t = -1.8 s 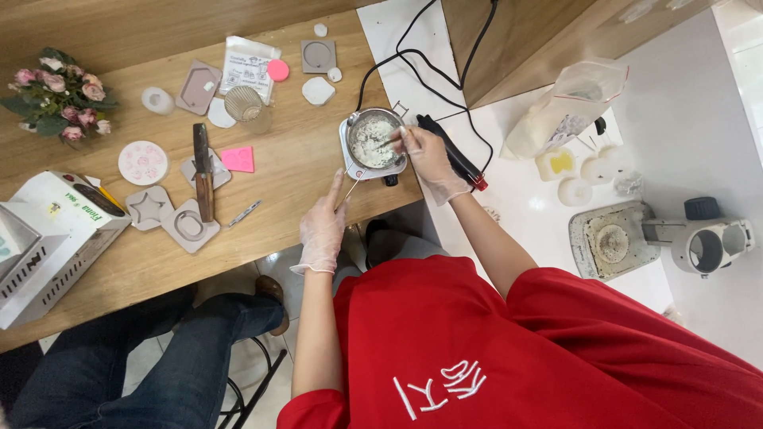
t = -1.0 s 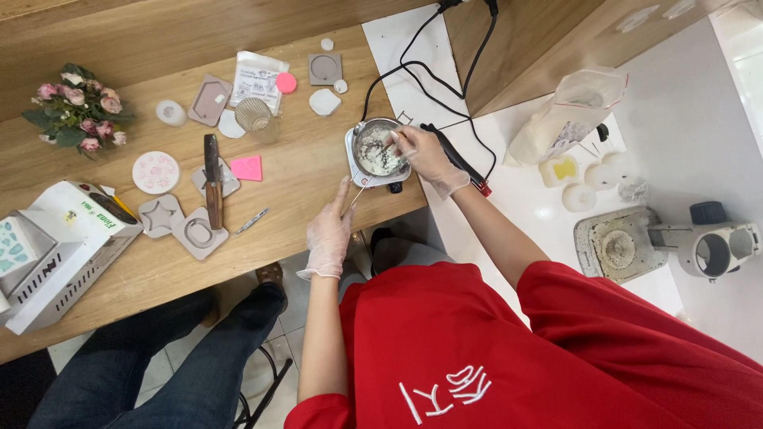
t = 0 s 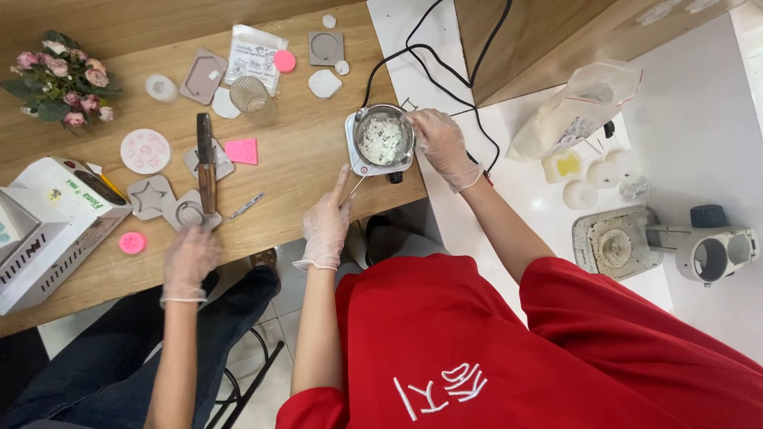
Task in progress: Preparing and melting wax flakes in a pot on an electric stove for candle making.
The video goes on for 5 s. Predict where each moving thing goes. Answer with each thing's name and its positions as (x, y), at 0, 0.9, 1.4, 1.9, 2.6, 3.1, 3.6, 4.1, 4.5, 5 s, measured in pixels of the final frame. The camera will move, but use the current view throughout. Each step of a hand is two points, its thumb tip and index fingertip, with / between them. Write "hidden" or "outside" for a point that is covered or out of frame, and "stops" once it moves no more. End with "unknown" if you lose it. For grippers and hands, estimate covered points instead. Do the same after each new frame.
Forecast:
thin gold stirring spoon: (403, 117) (401, 140) (398, 143) (407, 143) (386, 147) (385, 135) (390, 122) (384, 142) (406, 134) (407, 137)
right hand: (408, 119)/(406, 120) (408, 126)/(401, 134) (405, 128)/(400, 136) (412, 130)/(408, 135) (394, 143)/(391, 148) (401, 132)/(391, 136) (399, 124)/(397, 125) (395, 141)/(395, 141) (413, 129)/(415, 133) (415, 130)/(413, 130)

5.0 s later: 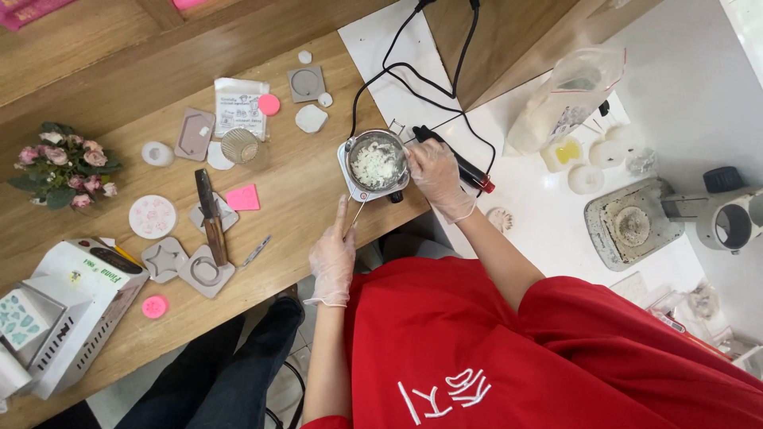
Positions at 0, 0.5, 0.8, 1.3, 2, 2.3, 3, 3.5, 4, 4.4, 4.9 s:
thin gold stirring spoon: (402, 157) (391, 142) (378, 158) (394, 144) (378, 159) (380, 153) (382, 157) (382, 142) (385, 157) (368, 171) (387, 150)
right hand: (408, 149)/(407, 149) (402, 134)/(398, 140) (374, 156)/(377, 165) (392, 141)/(389, 146) (379, 153)/(378, 167) (380, 152)/(382, 160) (381, 152)/(379, 164) (392, 145)/(391, 147) (386, 146)/(377, 151) (377, 167)/(374, 172) (390, 148)/(389, 152)

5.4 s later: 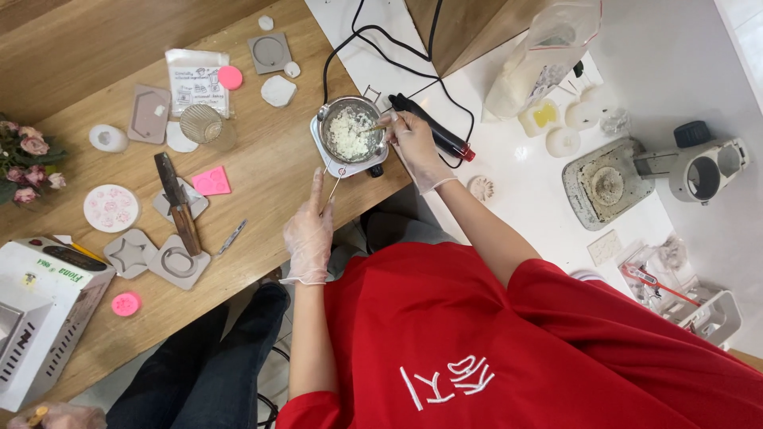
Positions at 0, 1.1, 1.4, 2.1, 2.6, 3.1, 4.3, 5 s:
thin gold stirring spoon: (374, 127) (377, 132) (391, 129) stops
round translucent white silicone mold: (563, 142) (563, 142) (563, 142) (563, 142) (563, 142) (563, 142) (616, 141) (717, 183)
left hand: (334, 202)/(322, 170) (339, 206)/(312, 173) (346, 224)/(298, 194) (418, 246)/(418, 239) (452, 265)/(449, 249) (485, 256)/(472, 253) (635, 128)/(610, 134) (723, 196)/outside
right hand: (392, 113)/(378, 118) (388, 120)/(381, 120) (389, 131)/(401, 112) (489, 256)/(480, 250) (509, 291)/(505, 292) (512, 290)/(506, 292) (616, 261)/(604, 253) (740, 229)/(757, 180)

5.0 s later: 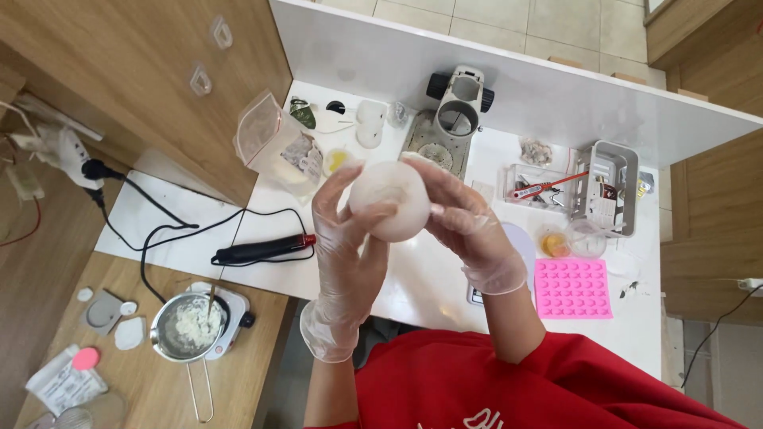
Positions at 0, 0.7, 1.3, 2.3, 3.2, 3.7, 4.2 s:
round translucent white silicone mold: (390, 201) (557, 259) (606, 233) (239, 299) hidden hidden hidden
left hand: (393, 218)/(401, 206) (524, 240)/(565, 185) (567, 164)/(620, 224) (212, 428)/(103, 355) unknown
right hand: (436, 218)/(419, 163) (544, 329)/(610, 210) (520, 265)/(697, 210) (303, 280)/(268, 222) unknown

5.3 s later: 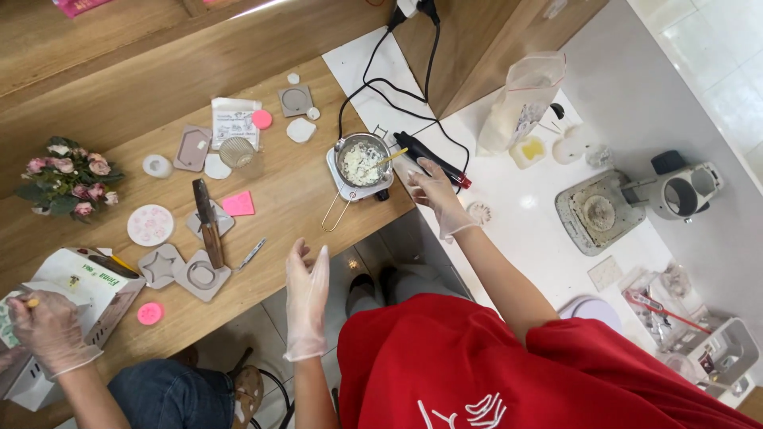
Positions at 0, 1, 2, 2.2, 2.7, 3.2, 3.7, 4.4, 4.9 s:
thin gold stirring spoon: (391, 157) (361, 153) (365, 173) (377, 165) (366, 160) (376, 169) (379, 142) (383, 160) (371, 162)
left hand: (323, 245)/(300, 240) (350, 222)/(340, 194) (355, 224)/(345, 201) (352, 226)/(342, 203) (354, 225)/(343, 200) (356, 220)/(344, 193) stops
right hand: (410, 171)/(421, 161) (366, 154)/(358, 155) (379, 160)/(369, 168) (387, 155)/(384, 161) (371, 156)/(368, 157) (379, 166)/(382, 173) (381, 143)/(380, 143) (389, 150)/(385, 158) (376, 155)/(372, 161)

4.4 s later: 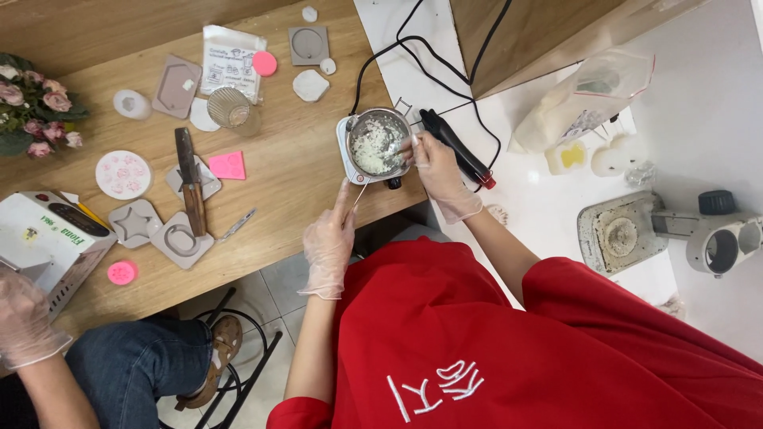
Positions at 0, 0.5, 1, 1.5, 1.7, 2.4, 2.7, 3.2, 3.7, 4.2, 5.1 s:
thin gold stirring spoon: (402, 150) (387, 151) (392, 140) (392, 142) (387, 140) (405, 119) (404, 138) (399, 150) (399, 152) (411, 149) (408, 146)
right hand: (411, 138)/(403, 146) (394, 142)/(387, 147) (402, 135)/(392, 136) (406, 135)/(399, 137) (407, 130)/(397, 134) (410, 123)/(402, 127) (415, 143)/(406, 137) (412, 151)/(403, 146) (414, 158)/(404, 153) (420, 153)/(418, 154) (412, 146)/(410, 159)

